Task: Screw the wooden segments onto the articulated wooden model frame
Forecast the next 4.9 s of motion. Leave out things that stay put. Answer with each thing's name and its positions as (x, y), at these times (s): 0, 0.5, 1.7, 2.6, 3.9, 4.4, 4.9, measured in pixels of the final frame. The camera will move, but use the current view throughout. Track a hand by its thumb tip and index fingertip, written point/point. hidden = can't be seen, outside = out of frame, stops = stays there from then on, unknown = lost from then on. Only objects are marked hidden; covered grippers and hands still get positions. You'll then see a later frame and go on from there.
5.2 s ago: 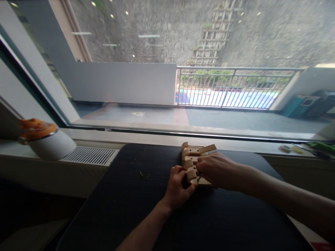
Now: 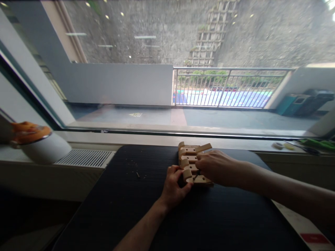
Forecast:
right hand: (203, 170)/(204, 174) (204, 173)/(201, 173) (200, 172)/(199, 177) (198, 171)/(198, 176) (201, 172)/(201, 176) (201, 172)/(199, 171) unknown

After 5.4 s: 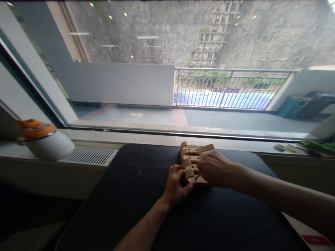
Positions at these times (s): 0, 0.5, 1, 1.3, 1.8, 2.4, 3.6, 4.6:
right hand: (205, 173)/(206, 175) (200, 173)/(201, 177) (205, 173)/(206, 175) (201, 172)/(199, 175) (206, 172)/(208, 177) (203, 174)/(202, 178) stops

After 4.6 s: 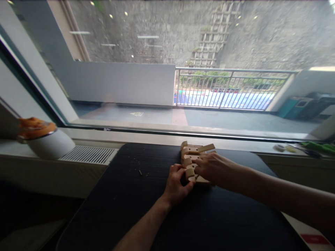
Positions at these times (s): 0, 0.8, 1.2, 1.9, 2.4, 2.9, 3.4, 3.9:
small black-handled screwdriver: (199, 176) (195, 165) (203, 168) (203, 167) (198, 163) (202, 164) stops
right hand: (202, 171)/(201, 175) (194, 156)/(188, 155) (205, 161)/(200, 156) (203, 158)/(196, 152) (198, 156)/(190, 151) (204, 155)/(200, 153) (204, 157)/(199, 154) (202, 157)/(201, 158)

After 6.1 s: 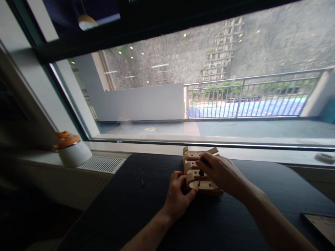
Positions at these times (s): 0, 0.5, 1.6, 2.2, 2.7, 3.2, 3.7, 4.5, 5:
small black-handled screwdriver: (202, 172) (201, 171) (199, 175) (202, 172) (200, 173) (202, 173) (200, 173) (197, 177) (198, 178)
right hand: (198, 161)/(203, 165) (200, 161)/(198, 162) (198, 164)/(198, 167) (200, 160)/(202, 164) (197, 163)/(201, 168) (199, 160)/(202, 164) (198, 163)/(199, 166) (198, 171)/(197, 178) (196, 171)/(201, 173)

